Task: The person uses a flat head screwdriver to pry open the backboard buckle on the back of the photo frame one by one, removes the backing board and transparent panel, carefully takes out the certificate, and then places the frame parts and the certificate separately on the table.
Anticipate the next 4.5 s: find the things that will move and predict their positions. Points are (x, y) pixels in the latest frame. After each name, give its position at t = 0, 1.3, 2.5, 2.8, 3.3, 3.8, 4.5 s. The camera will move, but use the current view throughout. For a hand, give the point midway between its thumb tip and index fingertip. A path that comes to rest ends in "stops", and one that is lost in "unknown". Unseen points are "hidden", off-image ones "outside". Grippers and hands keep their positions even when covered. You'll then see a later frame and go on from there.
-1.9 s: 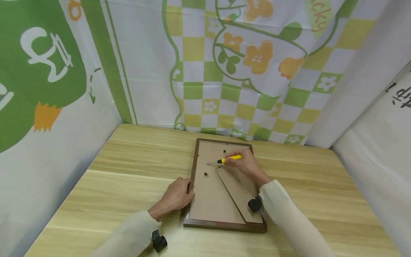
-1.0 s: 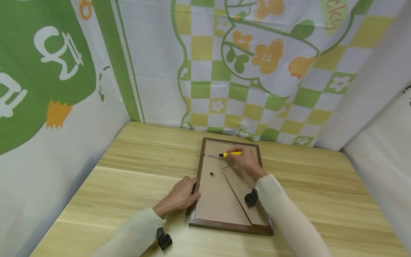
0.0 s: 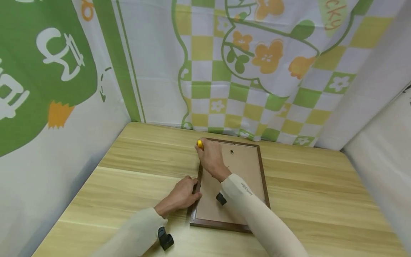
yellow-handled screwdriver: (200, 145) (211, 142) (235, 166) (255, 166) (294, 179) (310, 187) (327, 188)
right hand: (193, 145) (200, 141) (233, 166) (251, 166) (287, 178) (303, 188) (318, 190)

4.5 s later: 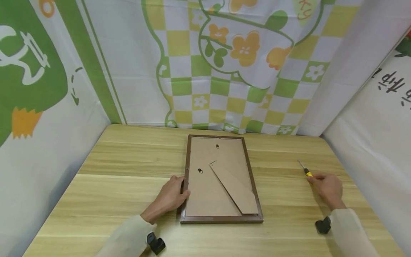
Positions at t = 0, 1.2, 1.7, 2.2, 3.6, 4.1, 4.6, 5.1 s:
yellow-handled screwdriver: (309, 174) (329, 178) stops
brown wooden photo frame: (219, 176) (219, 176) (219, 176) (219, 176) (223, 197) (226, 203) (227, 199) (226, 199)
brown backing board with stand: (219, 176) (219, 176) (219, 176) (219, 176) (223, 196) (227, 201) stops
left hand: (183, 189) (184, 187) (184, 187) (183, 189) (171, 165) (174, 180) stops
right hand: (301, 177) (322, 181) (311, 169) (256, 176) (243, 173) (234, 168) (227, 163) (214, 189)

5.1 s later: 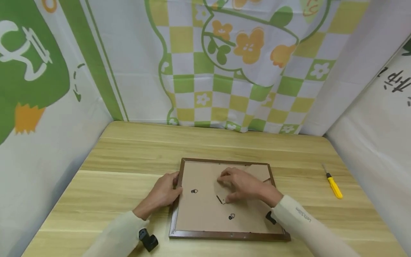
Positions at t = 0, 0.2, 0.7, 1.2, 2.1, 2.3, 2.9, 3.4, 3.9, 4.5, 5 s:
brown wooden photo frame: (227, 198) (228, 198) (228, 198) (228, 198) (228, 198) (228, 198) (228, 198) (222, 199) (216, 200) stops
brown backing board with stand: (227, 197) (228, 197) (228, 193) (227, 206) (229, 211) (229, 212) (241, 204) (283, 170) (297, 178) (299, 181) (299, 182)
left hand: (178, 179) (177, 179) (175, 180) (174, 180) (174, 181) (174, 181) (177, 182) (172, 182) (165, 182) stops
right hand: (216, 187) (218, 192) (220, 191) (218, 203) (234, 186) (234, 185) (254, 181) (299, 173) (314, 186) (319, 186) (315, 188)

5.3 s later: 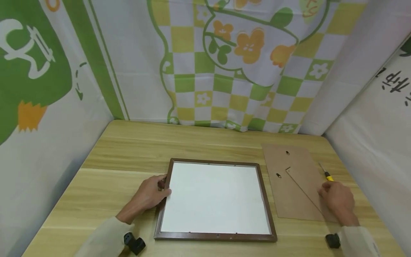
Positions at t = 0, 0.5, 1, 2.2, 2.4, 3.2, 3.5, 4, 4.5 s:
pink-bordered paper certificate: (215, 198) (215, 198) (215, 198) (215, 193) (214, 193) (215, 195) (216, 196) (216, 196) (213, 187)
right hand: (313, 186) (265, 183) (238, 206) (240, 192) (241, 188) (245, 200) (245, 200) (248, 200) (258, 183)

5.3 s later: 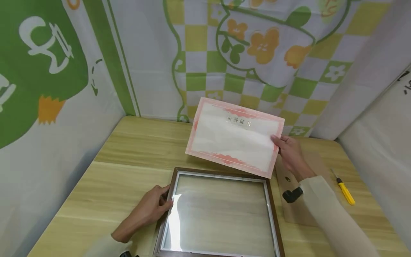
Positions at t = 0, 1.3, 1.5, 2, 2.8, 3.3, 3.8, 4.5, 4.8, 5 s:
pink-bordered paper certificate: (236, 138) (230, 151) stops
transparent plastic panel: (221, 216) (221, 216) (221, 216) (221, 216) (220, 215) (220, 215) (220, 215) (219, 213) (219, 209) (219, 205)
right hand: (263, 137) (260, 148) (258, 146) (228, 213) (216, 230) (219, 237) (219, 249) (223, 245) (228, 240) (234, 230)

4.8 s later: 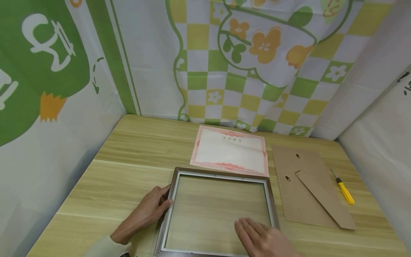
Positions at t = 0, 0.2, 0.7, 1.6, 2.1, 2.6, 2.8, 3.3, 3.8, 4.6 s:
transparent plastic panel: (219, 208) (219, 203) (220, 197) (220, 186) (226, 166) (220, 136) (210, 128) (170, 129) (155, 145) (152, 144)
left hand: (168, 191) (169, 193) (169, 198) (166, 204) (164, 205) (164, 208) (163, 213) (161, 216) stops
right hand: (228, 239) (235, 228) (244, 211) (256, 193) (261, 177) (243, 142) (234, 131) (190, 131) (171, 141) (170, 155)

